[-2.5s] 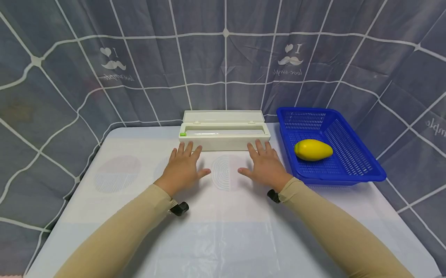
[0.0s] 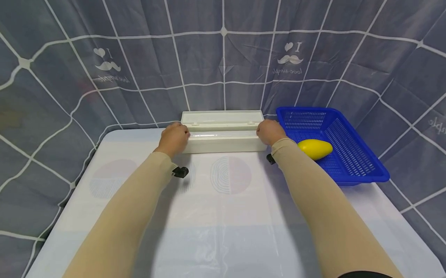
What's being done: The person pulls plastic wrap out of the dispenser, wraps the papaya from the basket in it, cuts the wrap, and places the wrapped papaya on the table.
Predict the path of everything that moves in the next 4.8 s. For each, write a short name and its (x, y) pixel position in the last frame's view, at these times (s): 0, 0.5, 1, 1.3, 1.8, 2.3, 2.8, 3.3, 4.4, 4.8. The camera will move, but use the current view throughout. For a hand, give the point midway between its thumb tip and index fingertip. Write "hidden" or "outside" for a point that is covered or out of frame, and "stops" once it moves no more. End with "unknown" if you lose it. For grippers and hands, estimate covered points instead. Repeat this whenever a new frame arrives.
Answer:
clear plastic wrap sheet: hidden hidden hidden (223, 135) (223, 134) (224, 132) (225, 129) (225, 126) stops
left hand: (185, 134) (185, 132) (184, 129) (184, 131) (187, 132) (186, 128) (184, 121) (182, 115) (179, 108) (177, 107)
right hand: (256, 133) (258, 132) (259, 130) (258, 129) (255, 132) (259, 128) (261, 124) (265, 119) (273, 112) (277, 110)

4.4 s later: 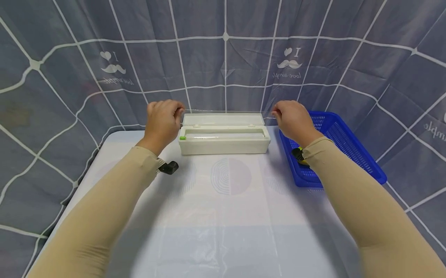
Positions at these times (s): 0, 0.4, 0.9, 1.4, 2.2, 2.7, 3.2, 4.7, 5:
clear plastic wrap sheet: (226, 125) (227, 125) (228, 124) (228, 125) (228, 135) (228, 141) (229, 144) (227, 173) (227, 175)
left hand: (181, 109) (179, 108) (176, 106) (172, 112) (169, 131) (167, 141) (169, 146) (182, 212) (184, 215)
right hand: (272, 114) (276, 112) (281, 110) (285, 112) (291, 137) (292, 145) (292, 152) (274, 206) (273, 210)

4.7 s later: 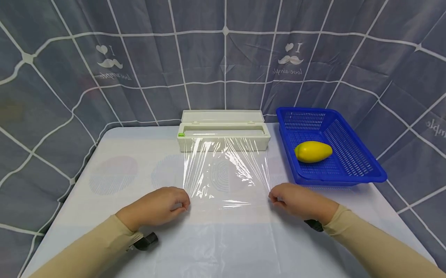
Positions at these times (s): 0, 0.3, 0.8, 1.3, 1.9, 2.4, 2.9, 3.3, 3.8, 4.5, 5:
left hand: (181, 210) (183, 213) (182, 219) (182, 224) (180, 226) (185, 193) (187, 201) stops
right hand: (273, 205) (272, 209) (269, 208) (268, 206) (267, 202) (267, 202) (266, 202) (267, 202) (270, 204) (299, 151) (309, 141)

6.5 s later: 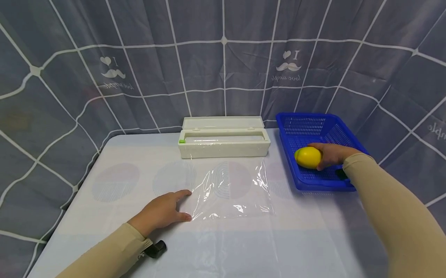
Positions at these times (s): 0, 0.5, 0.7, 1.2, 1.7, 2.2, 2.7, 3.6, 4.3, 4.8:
yellow papaya: (309, 158) (309, 156) (311, 151) (301, 132) (253, 148) (225, 170) (221, 177) (221, 179) (222, 180) (226, 179)
left hand: (189, 207) (189, 206) (189, 206) (189, 206) (189, 205) (189, 206) (189, 206) (189, 206) (188, 206) (186, 218)
right hand: (310, 158) (311, 158) (312, 153) (300, 134) (254, 151) (226, 171) (222, 177) (221, 180) (222, 179) (228, 176)

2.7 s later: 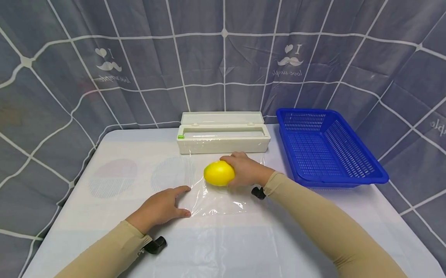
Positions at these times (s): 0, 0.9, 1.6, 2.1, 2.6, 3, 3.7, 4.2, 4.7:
clear plastic wrap sheet: (226, 185) (226, 185) (226, 185) (226, 185) (226, 185) (227, 184) (226, 180) (226, 178) (226, 174)
left hand: (188, 203) (188, 203) (187, 203) (185, 215) (181, 221) (181, 218) (179, 211) (179, 206) (178, 200)
right hand: (222, 174) (221, 177) (222, 176) (227, 173) (262, 207) (268, 211) (268, 209) (262, 212) (266, 199)

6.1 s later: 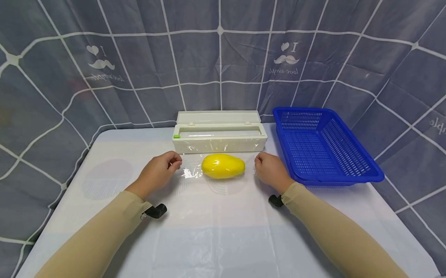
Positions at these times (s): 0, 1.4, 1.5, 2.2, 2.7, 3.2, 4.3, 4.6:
yellow papaya: (223, 166) (224, 165) (224, 164) (221, 164) (221, 162) (221, 159) (222, 154) (222, 153)
clear plastic wrap sheet: (220, 160) (223, 158) (223, 158) (221, 158) (221, 156) (221, 154) (222, 150) (222, 149)
left hand: (178, 164) (207, 171) (207, 170) (207, 168) (206, 165) (205, 163) (208, 154) (207, 153)
right hand: (255, 161) (254, 162) (254, 158) (229, 167) (230, 164) (231, 160) (232, 150) (233, 152)

